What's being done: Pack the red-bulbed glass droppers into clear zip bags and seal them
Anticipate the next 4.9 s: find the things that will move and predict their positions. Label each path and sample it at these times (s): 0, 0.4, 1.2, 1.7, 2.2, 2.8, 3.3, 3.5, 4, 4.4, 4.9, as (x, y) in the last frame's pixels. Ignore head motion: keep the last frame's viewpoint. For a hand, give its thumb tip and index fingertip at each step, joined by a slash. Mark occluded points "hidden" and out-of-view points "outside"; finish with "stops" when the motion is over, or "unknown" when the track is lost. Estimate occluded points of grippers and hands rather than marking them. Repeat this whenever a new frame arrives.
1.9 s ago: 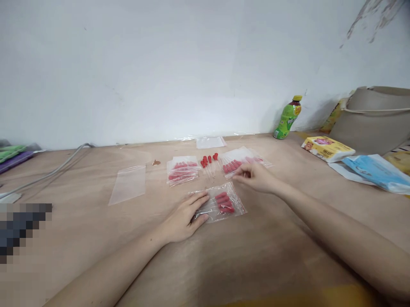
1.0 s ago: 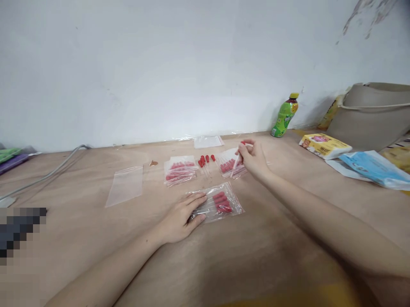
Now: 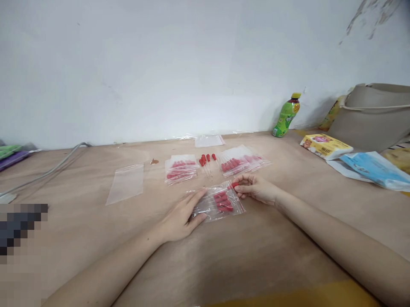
clear zip bag of red droppers: (217, 202) (216, 202) (216, 201) (216, 197) (231, 160) (226, 165) (222, 165) stops
clear zip bag: (126, 183) (126, 183) (126, 183) (126, 183) (126, 183) (129, 179) (219, 214) (213, 214) (202, 213) (200, 204) (199, 203)
red-bulbed glass dropper: (215, 162) (215, 162) (215, 162) (215, 162) (215, 162) (215, 162) (215, 162) (215, 162) (210, 162) (228, 166) (231, 183)
left hand: (204, 215)/(208, 190) (204, 215)/(209, 191) (204, 215)/(211, 193) (202, 208)/(206, 189) (146, 174)/(134, 168) (136, 183)/(135, 186) (198, 213)/(218, 212) (192, 207)/(211, 208) (209, 220)/(203, 208) (209, 219)/(214, 199) (210, 215)/(214, 195)
right hand: (235, 189)/(235, 184) (226, 191)/(226, 189) (225, 187)/(227, 189) (226, 185)/(230, 187) (242, 150)/(244, 150) (232, 170)/(241, 177) (229, 159)/(228, 161) (217, 159)/(217, 161) (209, 159)/(211, 158) (233, 153)/(236, 149) (235, 174)/(241, 171)

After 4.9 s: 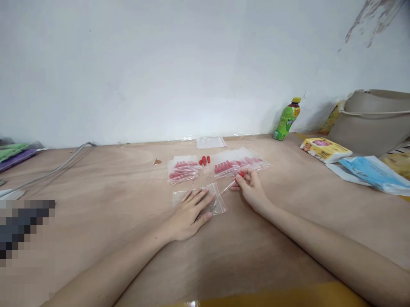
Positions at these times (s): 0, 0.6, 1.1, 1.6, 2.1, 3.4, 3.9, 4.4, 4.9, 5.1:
clear zip bag: (201, 202) (203, 202) (203, 201) (212, 200) (211, 201) (215, 202) stops
red-bulbed glass dropper: (233, 182) (218, 199) (214, 202) (221, 200) (223, 197) (218, 206) (217, 211) stops
red-bulbed glass dropper: (209, 165) (209, 165) (209, 165) (209, 165) (209, 165) (209, 165) (209, 165) (209, 165) (241, 165) (248, 180)
left hand: (211, 214)/(216, 195) (214, 212)/(217, 192) (215, 210)/(216, 188) (210, 214)/(215, 195) (210, 213)/(216, 195) (209, 214)/(215, 194) (210, 222)/(217, 204) (209, 218)/(216, 203) stops
right hand: (236, 175)/(242, 173) (223, 200)/(220, 202) (220, 198)/(220, 198) (232, 193)/(233, 185) (229, 199)/(229, 192) (232, 190)/(233, 202) (228, 176)/(232, 181) (203, 166)/(207, 163) (238, 161)/(248, 148) (247, 176)/(256, 164)

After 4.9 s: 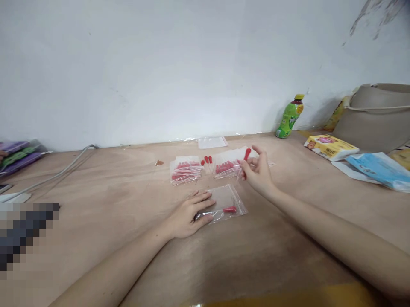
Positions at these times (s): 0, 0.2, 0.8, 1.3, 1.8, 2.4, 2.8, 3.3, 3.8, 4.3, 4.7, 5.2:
red-bulbed glass dropper: (243, 165) (251, 180) (233, 199) (220, 205) hidden hidden hidden hidden hidden hidden hidden hidden
red-bulbed glass dropper: (202, 165) (202, 165) (202, 165) (202, 165) (202, 165) (201, 168) (254, 174) (245, 190) (235, 195) (233, 198) (232, 198) (223, 201)
left hand: (211, 217)/(217, 201) (211, 217)/(216, 201) (211, 217)/(217, 195) (211, 217)/(216, 195) (212, 218)/(207, 214) (211, 218)/(217, 200) (212, 217)/(216, 196) stops
right hand: (240, 161)/(250, 147) (249, 175)/(259, 163) (240, 198)/(243, 195) (232, 202)/(232, 204) (212, 161)/(212, 162) (204, 159)/(206, 162) (267, 158)/(267, 164) (256, 174)/(257, 178) (246, 191)/(248, 188) (244, 196)/(245, 194) (242, 196)/(242, 195) (233, 193)/(235, 198)

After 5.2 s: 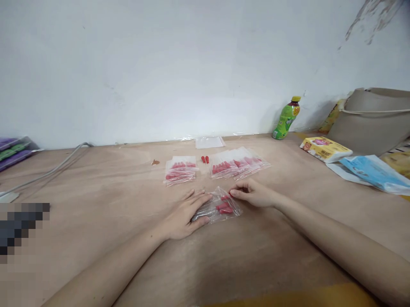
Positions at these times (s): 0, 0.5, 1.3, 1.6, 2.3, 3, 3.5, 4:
red-bulbed glass dropper: (209, 165) (209, 165) (209, 165) (209, 165) (216, 156) (246, 182) (230, 193) (219, 195)
right hand: (229, 194)/(232, 199) (229, 196)/(227, 192) (237, 193)/(242, 195) (220, 162)/(218, 165) (216, 143)/(216, 143) (253, 168)/(257, 169) (239, 193)/(240, 189) (229, 190)/(227, 191)

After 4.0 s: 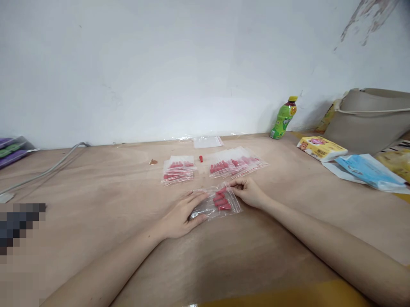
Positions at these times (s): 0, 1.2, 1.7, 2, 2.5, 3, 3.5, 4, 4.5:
red-bulbed glass dropper: (203, 165) (205, 159) (252, 174) (254, 179) (242, 180) (239, 181) (226, 191) (217, 192) hidden
right hand: (226, 189)/(225, 190) (200, 155)/(203, 150) (254, 168)/(260, 166) (258, 169)/(263, 167) (247, 174)/(253, 172) (244, 177)/(249, 175) (229, 193)/(233, 190) (226, 191)/(225, 190) (228, 191)/(228, 192)

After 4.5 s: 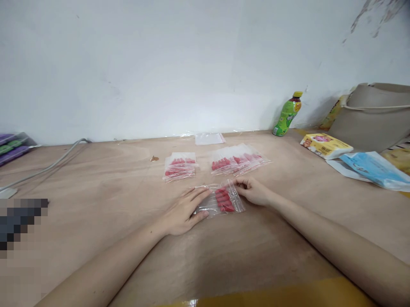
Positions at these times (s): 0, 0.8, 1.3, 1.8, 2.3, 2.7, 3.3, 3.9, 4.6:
clear zip bag: (217, 199) (227, 191) (224, 159) hidden hidden hidden hidden hidden hidden
stack of bagged droppers: (180, 167) (180, 167) (184, 166) (218, 166) stops
clear zip bag of red droppers: hidden hidden hidden hidden (218, 156) (197, 163) (194, 168) stops
left hand: (208, 212)/(215, 192) (183, 177)/(175, 160) (189, 179)/(182, 158) (224, 177)/(218, 159) (213, 157)/(216, 156) (185, 169)/(189, 170) (191, 179)/(192, 180) (199, 179)/(202, 178) (201, 177)/(201, 181)
right hand: (230, 188)/(230, 189) (240, 175)/(244, 177) (231, 156)/(237, 158) unknown

